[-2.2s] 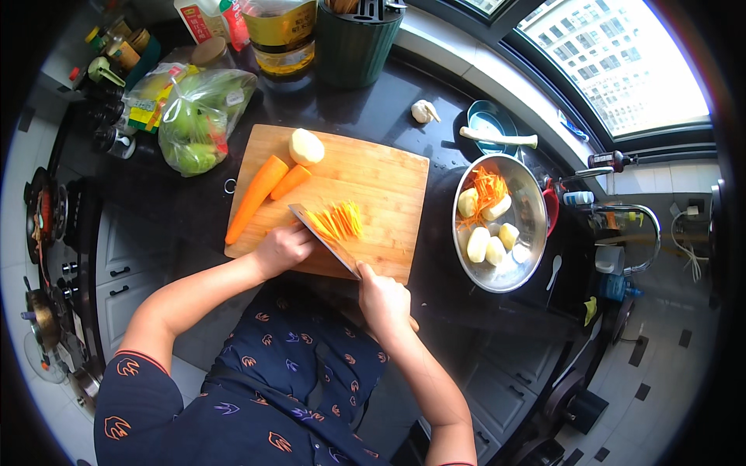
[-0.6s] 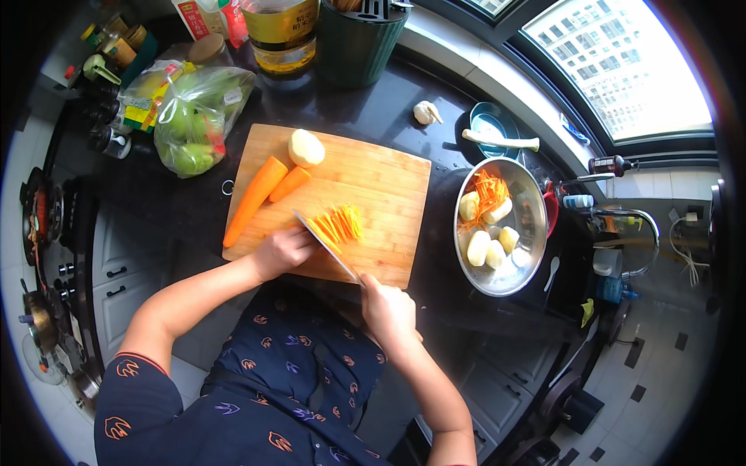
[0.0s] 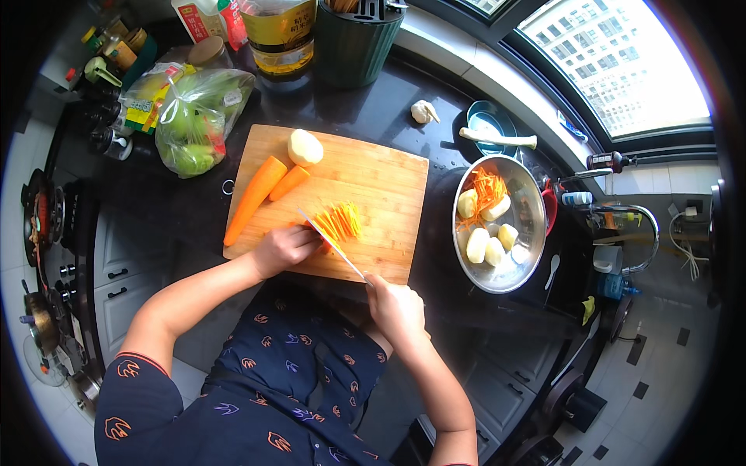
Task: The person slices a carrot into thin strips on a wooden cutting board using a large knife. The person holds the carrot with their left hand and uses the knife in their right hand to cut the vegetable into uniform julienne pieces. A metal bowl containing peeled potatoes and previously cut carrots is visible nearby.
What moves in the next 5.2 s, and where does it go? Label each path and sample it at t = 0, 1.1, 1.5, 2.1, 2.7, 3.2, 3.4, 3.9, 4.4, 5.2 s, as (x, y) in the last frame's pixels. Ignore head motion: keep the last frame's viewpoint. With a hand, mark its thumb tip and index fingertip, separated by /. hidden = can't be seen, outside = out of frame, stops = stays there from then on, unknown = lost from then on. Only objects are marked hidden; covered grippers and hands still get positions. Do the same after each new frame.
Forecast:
large cleaver with wooden handle: (335, 247) (321, 232) (337, 252) (319, 239) (314, 237) (324, 253) (310, 237) (322, 251) (319, 237) (316, 245)
left hand: (314, 247)/(319, 241) (308, 246)/(316, 241) (313, 247)/(317, 242) (303, 245)/(308, 244) stops
right hand: (368, 288)/(368, 279) (355, 271)/(354, 263) (370, 292)/(370, 280) (359, 278)/(357, 273) (354, 285)/(354, 277) (364, 298)/(365, 294) (353, 284)/(351, 276) (362, 296)/(359, 287) (358, 281)/(355, 276) (360, 292)/(356, 282)

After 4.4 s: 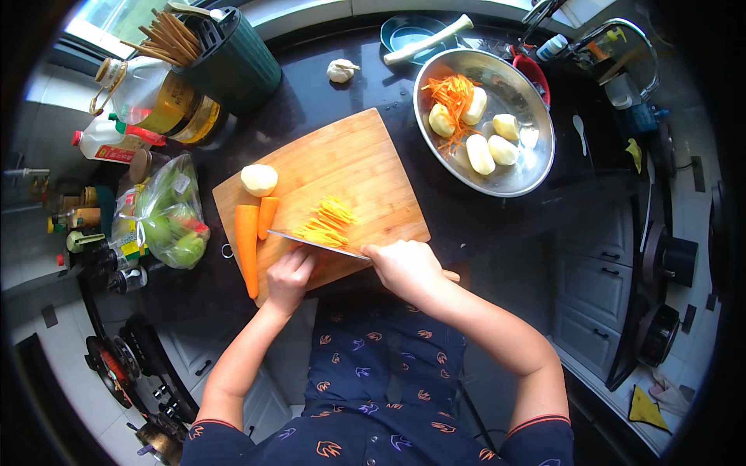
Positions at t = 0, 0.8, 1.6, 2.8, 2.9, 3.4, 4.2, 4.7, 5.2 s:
large cleaver with wooden handle: (319, 245) (321, 254) (327, 256) (331, 261) (324, 258) (330, 262) (332, 263) (317, 254) (311, 254)
right hand: (379, 262)/(376, 258) (385, 271)/(378, 263) (387, 273)/(381, 265) (391, 277)/(384, 267) (384, 273)/(379, 264) (394, 279)/(384, 266) (394, 279)/(385, 268) (377, 270)/(373, 264) (371, 269)/(367, 263)

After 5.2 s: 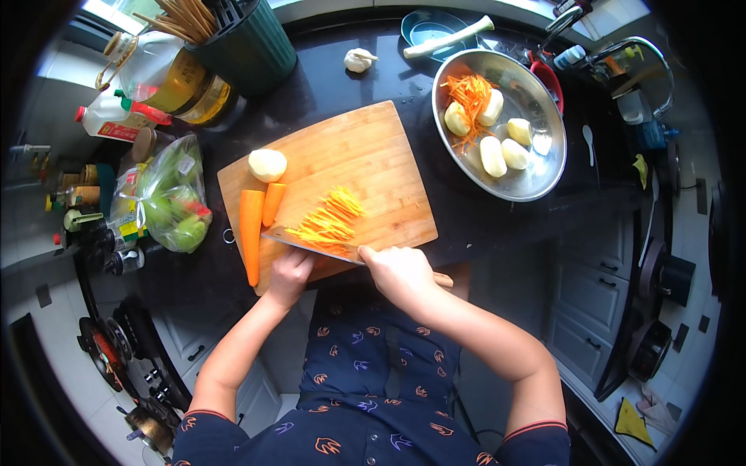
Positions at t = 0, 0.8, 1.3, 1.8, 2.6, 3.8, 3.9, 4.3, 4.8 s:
large cleaver with wooden handle: (316, 245) (316, 242) (334, 253) (339, 258) (334, 256) (331, 249) (336, 257) (323, 245) (333, 256)
right hand: (376, 263)/(373, 257) (377, 260)/(377, 258) (394, 271)/(387, 262) (398, 274)/(391, 264) (394, 273)/(390, 267) (391, 270)/(387, 266) (397, 275)/(393, 271) (378, 267)/(377, 264) (391, 277)/(385, 268)

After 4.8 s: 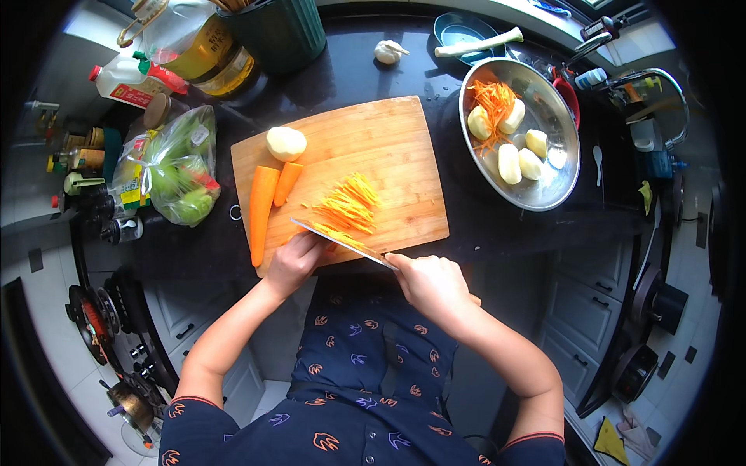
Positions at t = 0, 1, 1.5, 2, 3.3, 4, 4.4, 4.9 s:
right hand: (401, 271)/(396, 261) (415, 292)/(400, 264) (397, 268)/(388, 254) (393, 272)/(389, 261) (402, 275)/(399, 269) (398, 277)/(393, 269) (399, 277)/(394, 266) (391, 269)/(389, 263)

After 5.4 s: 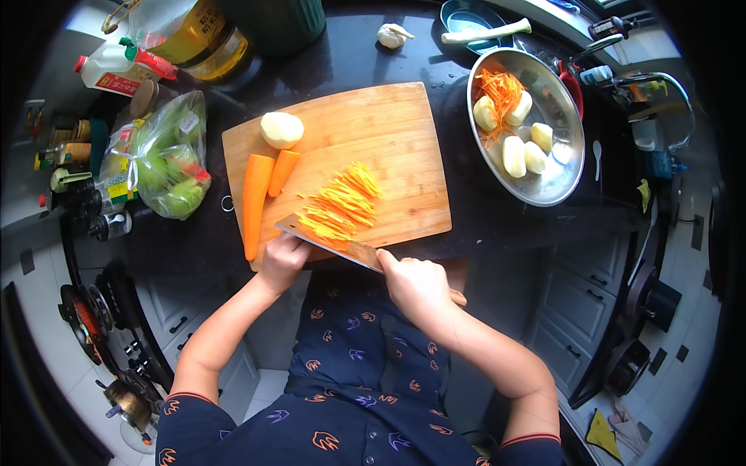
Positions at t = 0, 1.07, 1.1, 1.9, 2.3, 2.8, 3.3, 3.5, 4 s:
right hand: (395, 273)/(394, 266) (401, 282)/(399, 273) (400, 281)/(398, 272) (397, 280)/(396, 273) (382, 266)/(382, 264) (383, 271)/(382, 266) (389, 277)/(387, 268) (381, 269)/(378, 264) (386, 273)/(384, 266)

